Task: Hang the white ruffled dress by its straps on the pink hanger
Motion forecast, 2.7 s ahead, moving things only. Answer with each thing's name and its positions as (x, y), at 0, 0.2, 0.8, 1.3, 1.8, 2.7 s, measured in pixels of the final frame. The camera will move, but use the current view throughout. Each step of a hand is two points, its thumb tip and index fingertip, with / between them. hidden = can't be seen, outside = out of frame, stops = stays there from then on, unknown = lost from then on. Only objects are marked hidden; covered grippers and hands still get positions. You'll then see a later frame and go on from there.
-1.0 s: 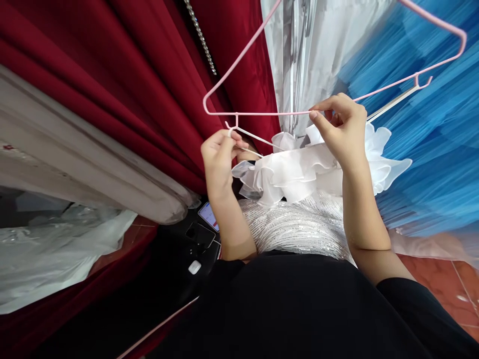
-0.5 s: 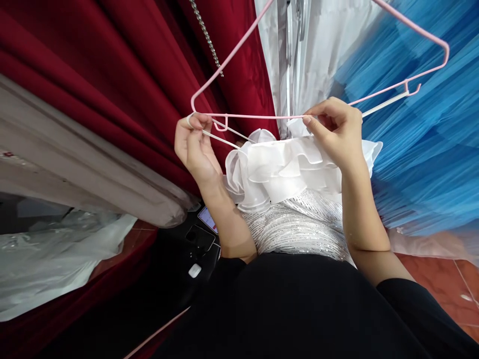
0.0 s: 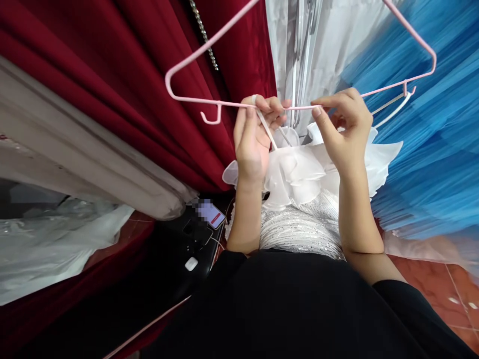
pink plastic hanger: (303, 108) (306, 113) (299, 117) (319, 112) (324, 108) (329, 111)
left hand: (251, 103)/(268, 109) (243, 105)/(258, 115) (230, 100)/(249, 114) (233, 98)/(253, 113) (246, 115)/(253, 109) (216, 121)/(201, 109)
right hand: (315, 112)/(315, 109) (327, 110)/(322, 109) (421, 92)/(428, 79) (402, 92)/(410, 88) (318, 109)/(329, 108) (310, 112)/(321, 111)

